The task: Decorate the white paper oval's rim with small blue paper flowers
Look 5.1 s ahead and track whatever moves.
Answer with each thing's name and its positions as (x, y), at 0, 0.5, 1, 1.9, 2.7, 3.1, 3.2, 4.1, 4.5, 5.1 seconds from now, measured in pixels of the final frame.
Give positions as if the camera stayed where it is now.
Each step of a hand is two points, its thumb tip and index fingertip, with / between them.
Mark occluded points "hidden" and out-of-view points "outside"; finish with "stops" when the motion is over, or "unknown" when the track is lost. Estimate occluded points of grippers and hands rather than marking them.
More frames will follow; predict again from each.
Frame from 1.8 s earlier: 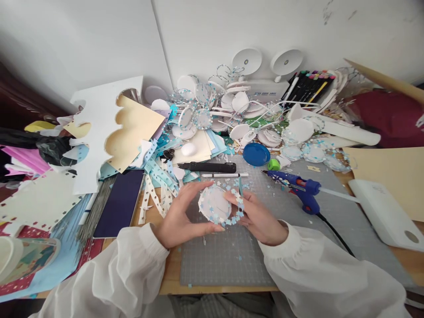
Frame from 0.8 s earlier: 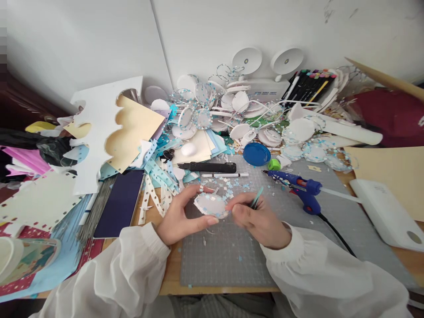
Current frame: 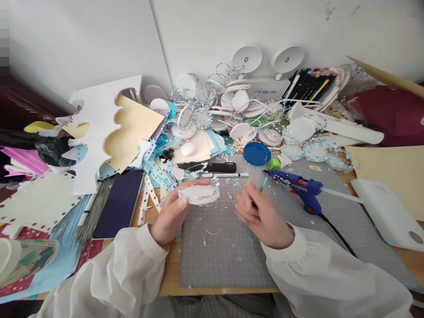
white paper oval with blue flower rim: (199, 193) (214, 196) (176, 169) (229, 193) (215, 220) (210, 227) stops
teal tweezers: (262, 186) (255, 203) (276, 181) (258, 189) (230, 204) (297, 216) (321, 228) (303, 253) (324, 247) (312, 219)
left hand: (184, 196)/(204, 182) (212, 218)/(212, 181) (155, 167)/(194, 169) (207, 202)/(211, 212) (177, 192)/(184, 175) (181, 185)/(183, 181) (185, 186)/(182, 168) (208, 203)/(209, 211) (175, 176)/(176, 173) (200, 210)/(201, 206)
right hand: (246, 182)/(252, 209) (232, 206)/(228, 222) (263, 170)/(261, 179) (236, 186)/(247, 203) (218, 209)/(229, 223) (274, 203)/(258, 219) (295, 205)/(267, 224) (279, 229)/(234, 229) (320, 212)/(282, 243) (285, 212)/(284, 206)

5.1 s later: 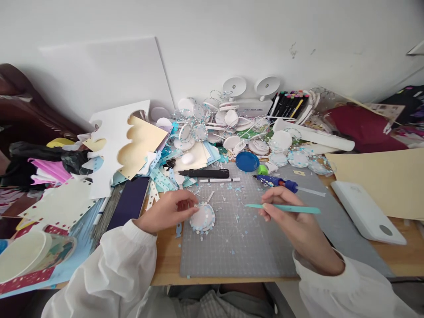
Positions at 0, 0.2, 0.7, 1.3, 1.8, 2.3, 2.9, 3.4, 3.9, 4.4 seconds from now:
teal tweezers: (283, 208) (265, 192) (227, 181) (226, 178) (265, 199) (227, 191) (230, 186) (224, 203) (230, 194) (228, 200)
left hand: (197, 207)/(199, 205) (205, 209)/(206, 212) (170, 176)/(169, 193) (165, 177)/(162, 192) (169, 177)/(164, 192) (168, 178)/(164, 192) (168, 178)/(163, 192) (171, 178)/(165, 191) (200, 199)/(201, 201) (202, 204)/(202, 205)
right hand: (263, 204)/(264, 201) (246, 191)/(250, 190) (215, 183)/(218, 182) (215, 178)/(218, 179) (247, 197)/(250, 198) (214, 192)/(218, 194) (215, 189)/(221, 190) (211, 205)/(217, 207) (220, 196)/(227, 197) (218, 203)/(223, 203)

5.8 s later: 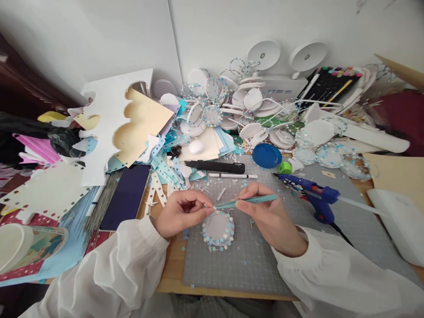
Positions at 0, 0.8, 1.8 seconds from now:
teal tweezers: (245, 201) (258, 220) (176, 221)
left hand: (212, 210)/(213, 210) (213, 205)/(214, 215) (200, 192)/(189, 211)
right hand: (237, 202)/(244, 202) (242, 209)/(243, 217) unknown

